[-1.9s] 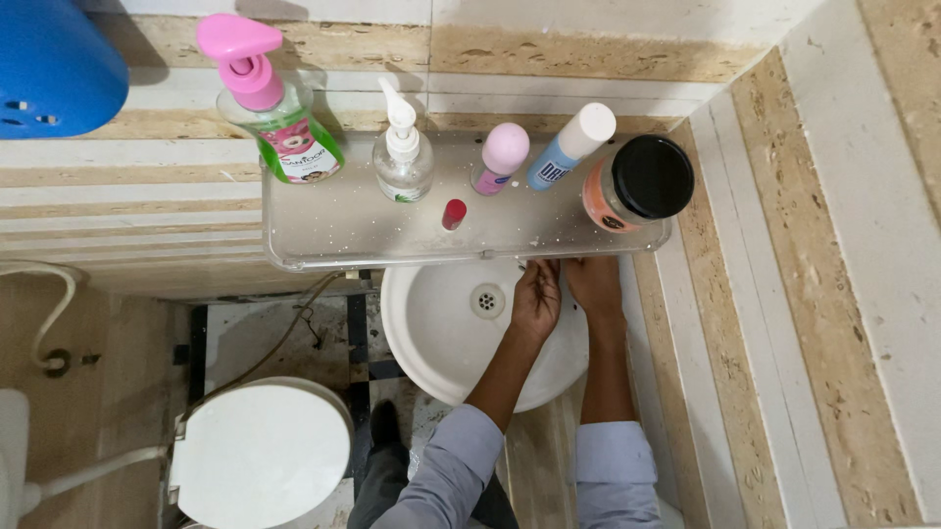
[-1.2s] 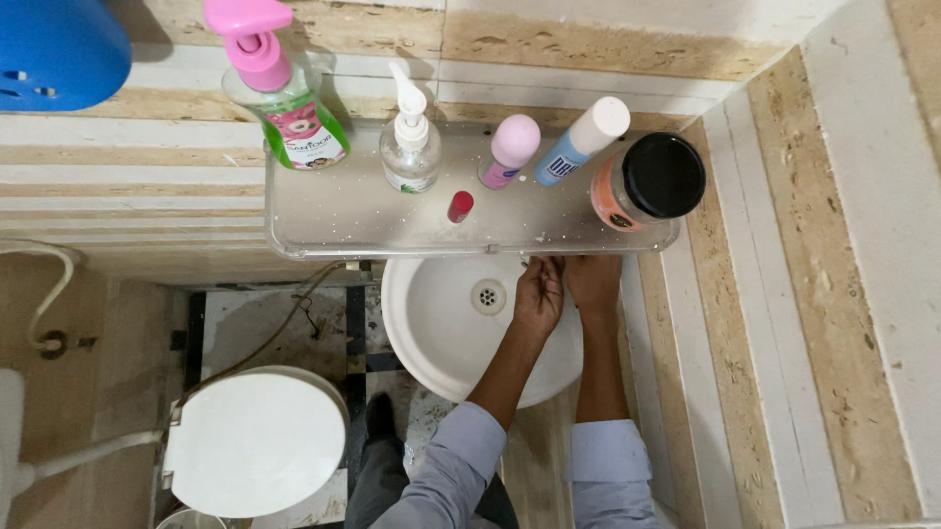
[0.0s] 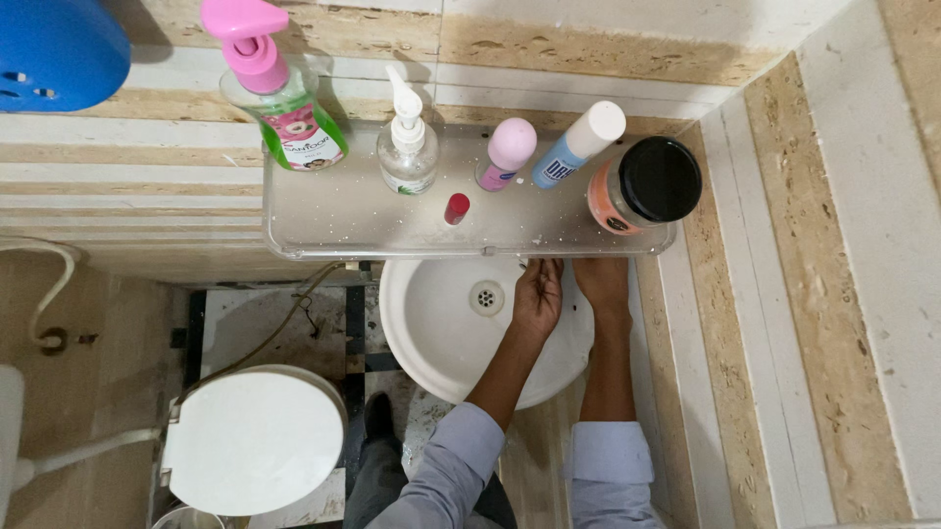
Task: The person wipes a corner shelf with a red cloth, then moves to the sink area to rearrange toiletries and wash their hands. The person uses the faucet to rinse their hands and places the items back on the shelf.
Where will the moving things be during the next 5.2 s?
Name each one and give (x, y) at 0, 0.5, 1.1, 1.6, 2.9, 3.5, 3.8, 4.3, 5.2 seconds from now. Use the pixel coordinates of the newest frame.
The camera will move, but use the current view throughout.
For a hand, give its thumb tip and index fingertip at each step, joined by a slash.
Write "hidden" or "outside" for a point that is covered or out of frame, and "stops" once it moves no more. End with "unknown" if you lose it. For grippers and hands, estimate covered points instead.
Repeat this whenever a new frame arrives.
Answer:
left hand: (534, 252)/(543, 247) (535, 253)/(544, 249) (535, 254)/(541, 245) (534, 251)/(544, 246) (535, 253)/(543, 249) (496, 281)/(532, 270) (470, 290)/(489, 279) (448, 288)/(455, 277) (444, 275)/(453, 267)
right hand: (575, 240)/(577, 231) (574, 242)/(574, 234) (570, 240)/(572, 233) (564, 241)/(570, 231) (560, 245)/(569, 235) (561, 264)/(578, 241) (536, 286)/(533, 279) (507, 278)/(493, 273) (467, 257)/(465, 273)

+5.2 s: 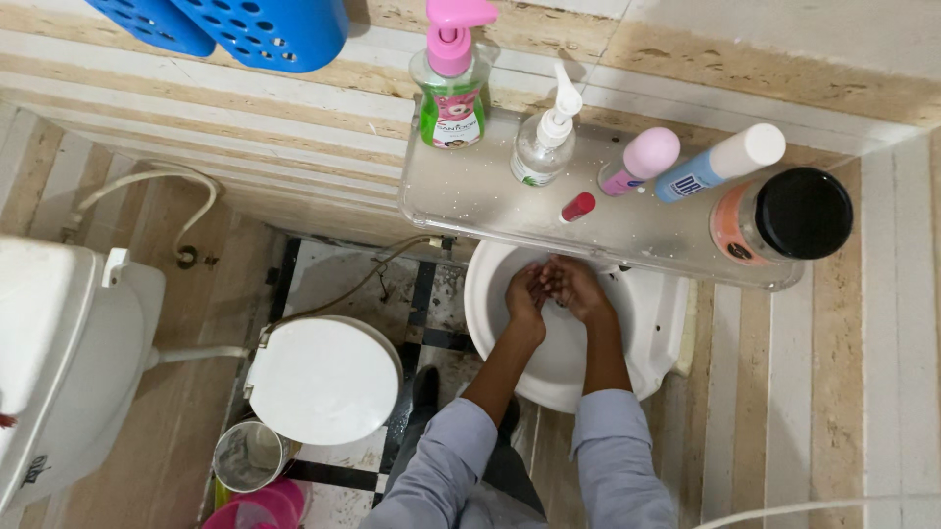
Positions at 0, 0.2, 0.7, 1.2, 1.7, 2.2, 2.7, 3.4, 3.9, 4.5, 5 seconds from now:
dark metal faucet handle: hidden hidden hidden hidden hidden hidden (655, 272) (677, 260) stops
left hand: (527, 268)/(536, 261) (542, 261)/(552, 258) (569, 258)/(573, 279) (590, 245)/(600, 251) (627, 266)/(628, 260) (631, 274)/(632, 267) (621, 286)/(632, 276) (620, 352)/(640, 322) (641, 412)/(679, 359) (666, 413)/(699, 358) (651, 423)/(677, 381)
right hand: (554, 254)/(549, 269) (574, 255)/(567, 269) (576, 265)/(574, 286) (643, 274)/(634, 277) (668, 261)/(690, 255) (673, 246)/(701, 242) (674, 257)/(645, 288) (684, 350)/(666, 324) (792, 416)/(805, 364) (759, 346)/(850, 330) (740, 354)/(854, 339)

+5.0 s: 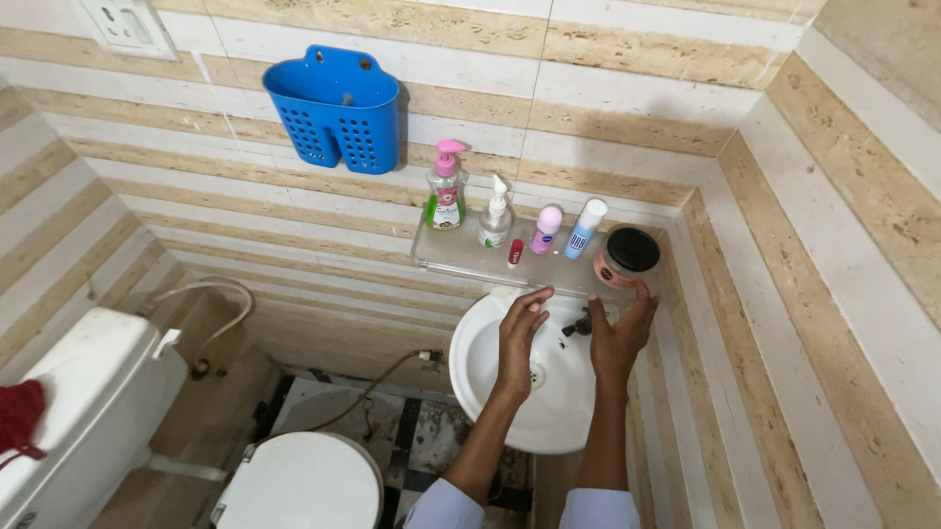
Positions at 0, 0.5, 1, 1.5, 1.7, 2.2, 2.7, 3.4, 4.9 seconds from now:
small red lip balm tube: (515, 253) (515, 253) (515, 253) (515, 253) (515, 253) (515, 253) (515, 253) (515, 253) (468, 243)
peach jar with black lid: (625, 259) (625, 259) (625, 259) (619, 252) (621, 247) (598, 251) stops
blue spray can with white cap: (584, 229) (584, 229) (584, 229) (584, 229) (584, 229) (571, 222) (561, 226) (544, 228) (544, 228)
pink roll-on deodorant: (545, 229) (545, 229) (545, 229) (545, 229) (545, 229) (545, 229) (545, 229) (527, 224) (510, 230)
left hand: (534, 305)/(548, 292) (501, 319)/(513, 301) (461, 292)/(475, 269) (463, 272)/(477, 252) (464, 268)/(480, 250) (448, 264)/(461, 244) (435, 271)/(447, 251) (417, 276)/(431, 256) (392, 287)/(403, 267)
right hand: (589, 297)/(638, 280) (580, 315)/(591, 299) (550, 278)/(562, 268) (568, 263)/(584, 250) (574, 258)/(588, 245) (546, 240)/(569, 236) (541, 247)/(569, 237) (505, 243)/(532, 225) (458, 253)/(470, 248)

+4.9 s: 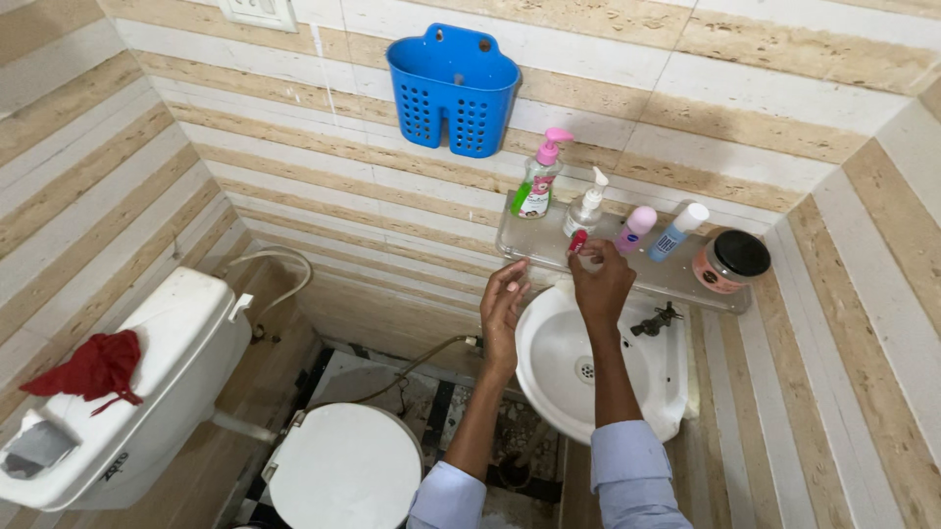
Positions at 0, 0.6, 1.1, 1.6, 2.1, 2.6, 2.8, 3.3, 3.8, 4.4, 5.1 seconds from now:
small red lip balm tube: (578, 242) (543, 235) (552, 242) stops
left hand: (513, 284)/(521, 264) (481, 287)/(488, 266) (496, 296)/(504, 277) (544, 309)/(554, 292) (555, 338)/(564, 324) (562, 332)/(568, 317) (566, 323)/(573, 303) (555, 305)/(562, 276) (464, 311)/(470, 282) (413, 317)/(418, 286) (577, 330)/(589, 305)
right hand: (571, 252)/(585, 249) (536, 248)/(549, 246) (575, 269)/(585, 266) (637, 315)/(628, 300) (635, 349)/(628, 339) (639, 343)/(632, 334) (663, 338)/(655, 320) (670, 321)/(663, 292) (572, 300)/(564, 274) (526, 296)/(517, 270) (725, 356)/(717, 329)

